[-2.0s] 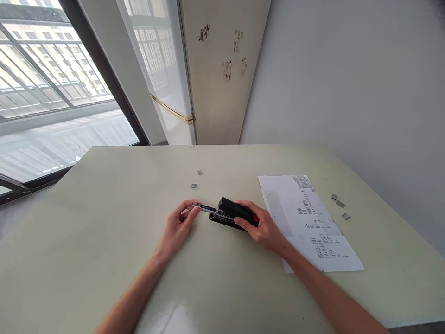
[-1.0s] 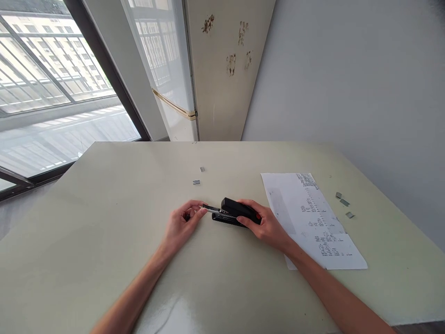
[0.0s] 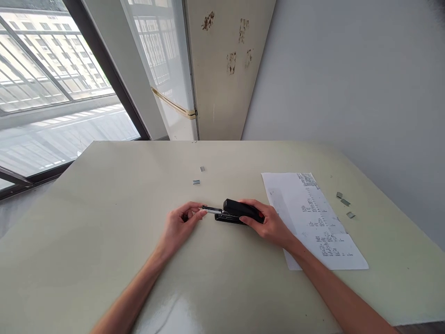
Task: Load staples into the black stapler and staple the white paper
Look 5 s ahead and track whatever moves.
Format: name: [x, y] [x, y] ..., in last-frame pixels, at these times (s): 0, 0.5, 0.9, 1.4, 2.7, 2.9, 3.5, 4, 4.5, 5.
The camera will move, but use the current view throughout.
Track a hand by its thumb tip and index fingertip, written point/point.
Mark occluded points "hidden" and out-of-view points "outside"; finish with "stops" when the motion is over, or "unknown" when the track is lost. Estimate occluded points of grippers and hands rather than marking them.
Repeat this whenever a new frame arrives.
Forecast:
black stapler: [239, 212] [238, 214] [237, 218] [240, 217] [240, 220] [240, 222] [228, 212] [210, 178] [206, 176] [206, 176]
short strip of staples: hidden hidden hidden hidden hidden hidden hidden [169, 238] [213, 248] [296, 234]
left hand: [206, 210]/[206, 211] [208, 213]/[208, 213] [213, 221]/[213, 220] [205, 218]/[207, 216] [200, 234]/[203, 220] [216, 241]/[218, 226] [170, 221]/[167, 224] [160, 219]/[166, 213] [199, 214]/[218, 213] [203, 226]/[208, 230]
right hand: [241, 218]/[236, 206] [241, 220]/[235, 208] [238, 224]/[233, 211] [241, 223]/[234, 211] [254, 218]/[247, 211] [246, 224]/[242, 217] [232, 216]/[231, 208] [212, 180]/[213, 176] [215, 253]/[210, 241] [335, 225]/[330, 218]

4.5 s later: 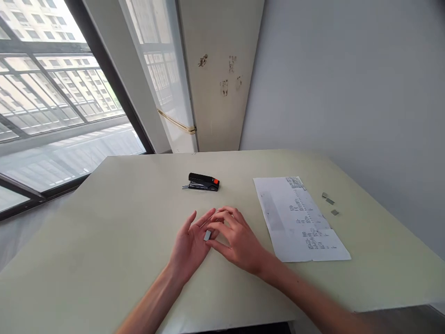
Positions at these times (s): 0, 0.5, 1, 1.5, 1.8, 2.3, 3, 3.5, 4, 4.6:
white printed paper: [297, 215] [297, 215] [297, 215] [292, 215] [292, 216] [255, 242] [177, 248] stops
short strip of staples: [207, 236] [280, 226] [336, 218] stops
left hand: [197, 211]/[213, 210] [199, 219]/[205, 225] [185, 229]/[190, 233] [184, 229]/[190, 234] [184, 229]/[191, 234] [192, 236]/[197, 235] [170, 241]/[166, 219] [168, 237]/[164, 220] stops
right hand: [209, 242]/[205, 231] [315, 219]/[313, 215] [329, 228]/[333, 214] [309, 241]/[305, 224] [309, 241]/[305, 225] [277, 269]/[270, 250] [261, 259]/[251, 256] [260, 259]/[251, 259] [250, 244]/[244, 246] [212, 191]/[216, 180]

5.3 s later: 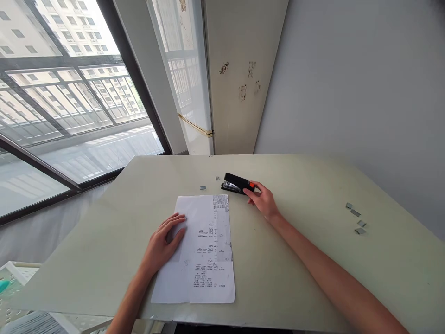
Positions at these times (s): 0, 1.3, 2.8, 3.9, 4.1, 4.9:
black stapler: [238, 185] [272, 225] [269, 227] stops
short strip of staples: [203, 187] hidden [235, 222] [230, 225] [221, 226] [218, 227]
left hand: [184, 231]/[186, 222] [210, 186]/[207, 188] [233, 225]/[235, 222] [230, 226]/[230, 219] [222, 228]/[223, 220] [222, 226]/[220, 216]
right hand: [244, 189]/[246, 186] [279, 232]/[274, 224] [290, 220]/[277, 221] [288, 220]/[277, 223] [282, 214]/[272, 220] [280, 211]/[272, 219]

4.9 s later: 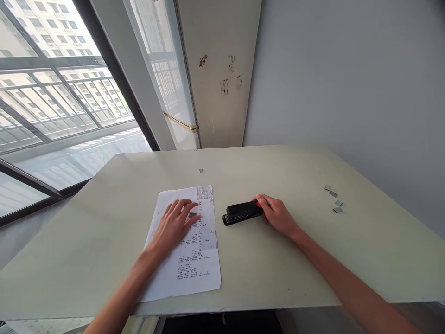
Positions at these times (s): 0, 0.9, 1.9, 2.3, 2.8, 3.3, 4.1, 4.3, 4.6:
short strip of staples: [193, 215] hidden [193, 215] [195, 212] [193, 222] [193, 225] [209, 221] [213, 220] [217, 220]
left hand: [200, 216]/[199, 207] [223, 220]/[219, 219] [193, 215]/[193, 214] [196, 214]/[197, 213] [192, 220]/[194, 221] [197, 227]/[190, 224] [206, 222]/[208, 221] [212, 222]/[215, 221] [215, 222]/[217, 220]

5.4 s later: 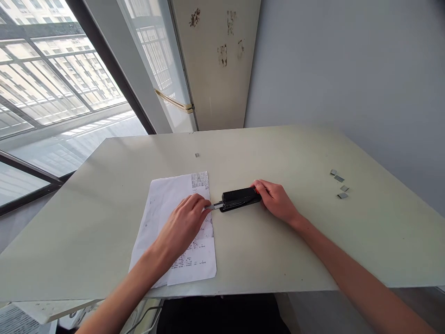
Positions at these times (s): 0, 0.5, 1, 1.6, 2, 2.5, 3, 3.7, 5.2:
white printed paper: [175, 227] [175, 227] [175, 227] [175, 227] [175, 227] [175, 227] [182, 232] [185, 248] [194, 263]
left hand: [210, 209]/[212, 207] [211, 209]/[212, 208] [212, 218]/[210, 219] [228, 208]/[220, 210] [227, 207]/[220, 208] [207, 196]/[204, 193] [189, 180]/[184, 181] [196, 186]/[195, 189] [217, 247]/[226, 224]
right hand: [256, 181]/[253, 196] [255, 181]/[253, 195] [254, 183]/[252, 197] [255, 184]/[251, 198] [255, 184]/[253, 198] [244, 206]/[246, 198] [243, 206]/[246, 198] [243, 206]/[246, 198] [216, 178]/[217, 186]

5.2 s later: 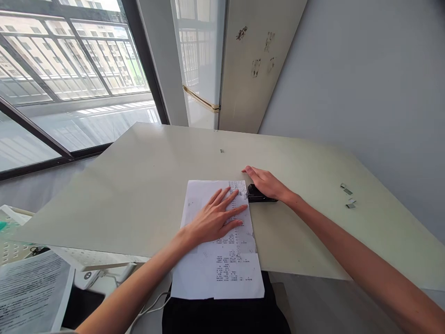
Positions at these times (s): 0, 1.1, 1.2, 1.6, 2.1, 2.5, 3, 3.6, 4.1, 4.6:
right hand: [247, 167]/[242, 177] [245, 172]/[242, 183] [244, 172]/[241, 183] stops

